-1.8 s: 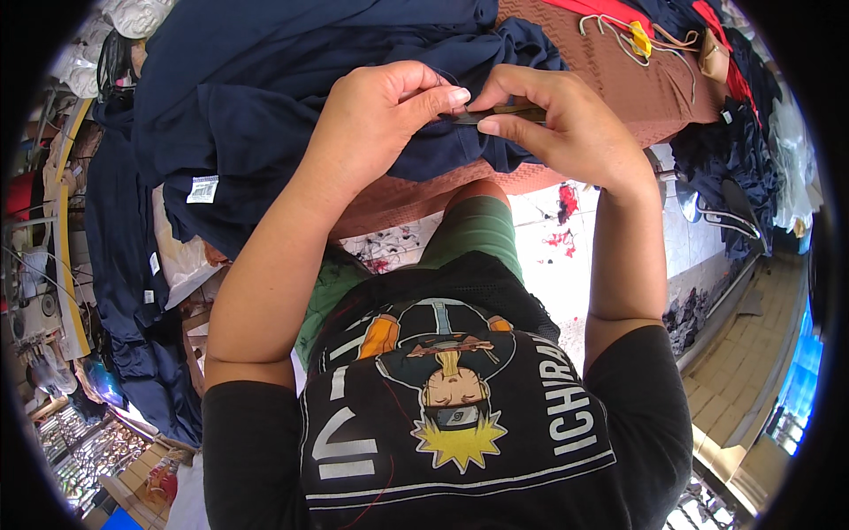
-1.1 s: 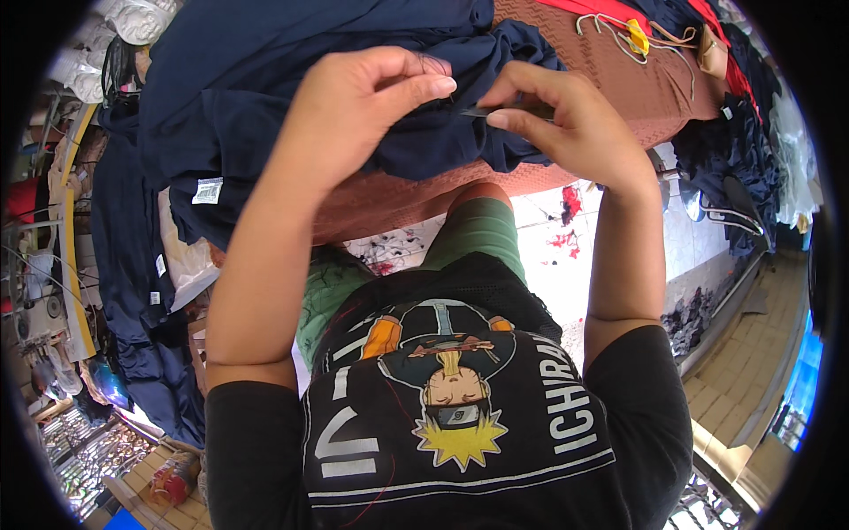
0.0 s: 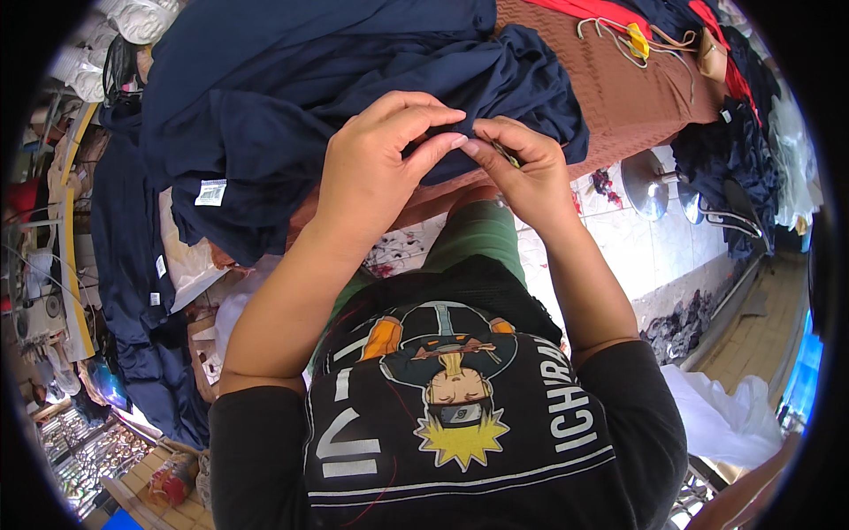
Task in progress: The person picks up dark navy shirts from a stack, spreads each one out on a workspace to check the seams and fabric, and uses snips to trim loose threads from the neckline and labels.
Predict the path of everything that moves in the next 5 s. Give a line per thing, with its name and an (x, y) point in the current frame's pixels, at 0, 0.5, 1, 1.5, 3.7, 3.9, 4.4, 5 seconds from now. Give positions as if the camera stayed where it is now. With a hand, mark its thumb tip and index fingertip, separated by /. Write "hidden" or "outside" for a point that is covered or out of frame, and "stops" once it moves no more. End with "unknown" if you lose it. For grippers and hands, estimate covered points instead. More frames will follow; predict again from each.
yellow-green thread snips: (504, 151) (504, 153) (488, 139) (494, 154) (466, 136) (478, 128) (474, 115) (448, 130)
dark navy shirt: (345, 113) (337, 118) (328, 129) (373, 135) (336, 116) (340, 113) (343, 105) (346, 105)
left hand: (455, 143)/(451, 110) (448, 114)/(446, 118) (450, 114)/(451, 116) (389, 120)/(400, 104) (380, 139)/(399, 109) (393, 151)/(413, 116) (413, 131)/(408, 118) (403, 101)/(409, 107)
right hand: (462, 152)/(467, 130) (477, 158)/(491, 138) (480, 136)/(494, 118) (459, 170)/(480, 159) (447, 142)/(454, 130) (446, 123)/(461, 132) (440, 118)/(459, 139) (435, 137)/(450, 119)

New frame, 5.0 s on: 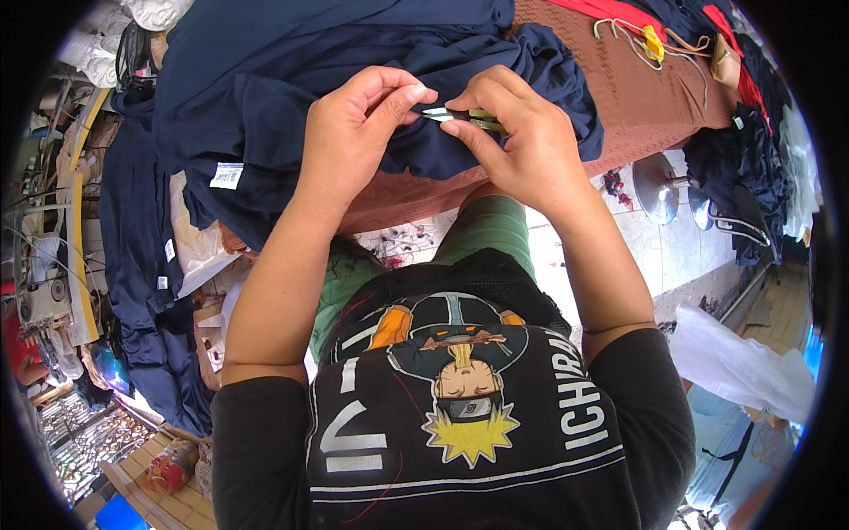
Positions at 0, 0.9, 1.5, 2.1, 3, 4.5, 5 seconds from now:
yellow-green thread snips: (471, 118) (660, 57) (575, 73) stops
dark navy shirt: (365, 93) (397, 86) (353, 84) (350, 43) (354, 105) (361, 98) (317, 71)
left hand: (422, 90)/(427, 97) (395, 57)/(386, 43) outside outside (224, 133)/(269, 135) (367, 175)/(356, 150) unknown
right hand: (452, 128)/(468, 110) (649, 61)/(653, 53) (579, 60)/(593, 49) (518, 137)/(532, 130) (615, 12)/(609, 4) (581, 1)/outside unknown

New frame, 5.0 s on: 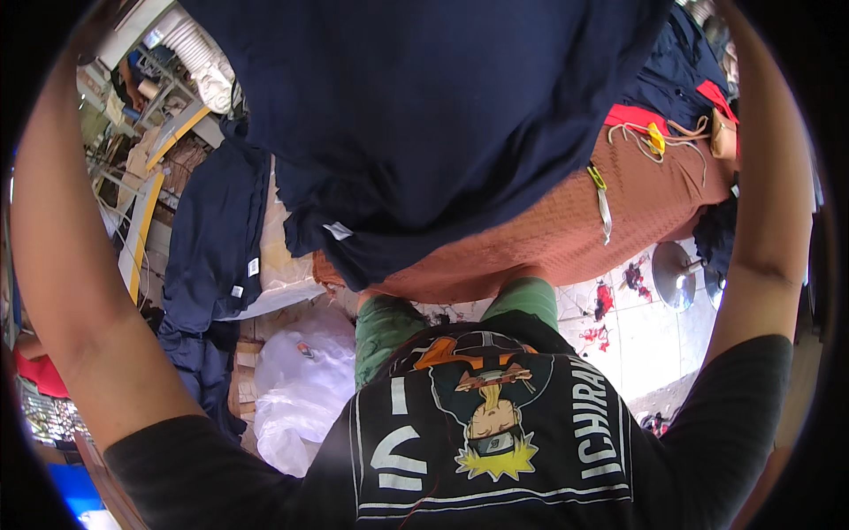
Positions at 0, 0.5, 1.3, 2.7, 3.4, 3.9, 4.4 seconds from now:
dark navy shirt: (426, 167) (401, 141) (406, 169) (384, 115) (438, 159) (410, 127) (241, 252)

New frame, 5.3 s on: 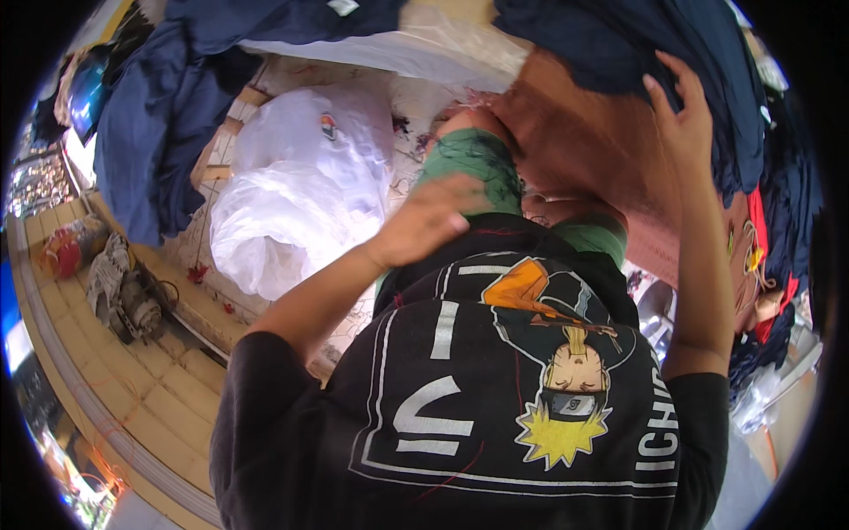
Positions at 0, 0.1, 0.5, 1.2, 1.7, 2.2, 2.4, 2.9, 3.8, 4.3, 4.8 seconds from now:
stack of navy shirts: (624, 40) (624, 40) (624, 40) (624, 40) (686, 52) (662, 35) (668, 24) (731, 41) (703, 24) (668, 20) (728, 68)
left hand: (451, 228)/(466, 204) (480, 232)/(499, 217) (444, 148)/(419, 119) (273, 172)/(267, 179) outside outside unknown
right hand: (649, 74)/(658, 48) (645, 109)/(657, 86) (636, 114)/(651, 91) (730, 408)/(713, 402) (780, 203)/(761, 185) (745, 127)/(716, 97) (752, 111)/(726, 84) unknown

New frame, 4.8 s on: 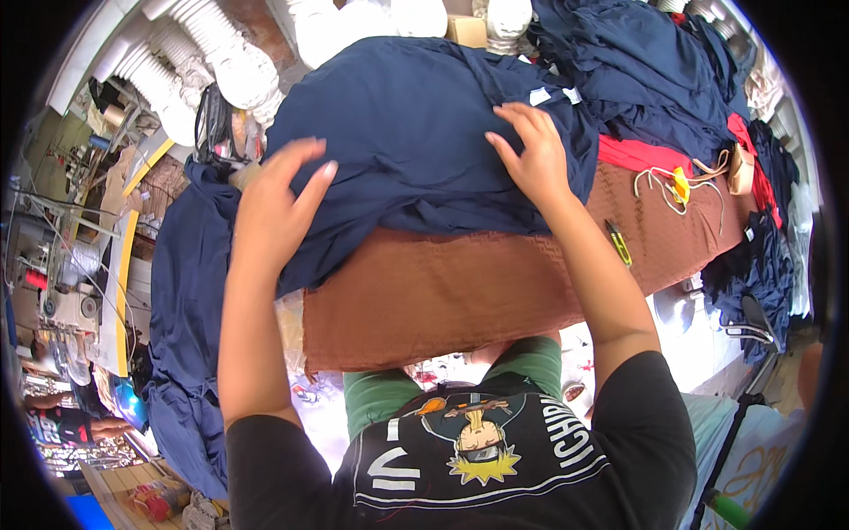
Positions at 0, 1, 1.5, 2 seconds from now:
dark navy shirt: (424, 126) (452, 255) (484, 301) (207, 102)
left hand: (328, 177)/(310, 154) (357, 331)/(329, 300) (250, 315)/(252, 268) (98, 97)/(116, 99)
right hand: (485, 139)/(494, 109) (650, 330)/(642, 315) (766, 219)/(747, 184) unknown

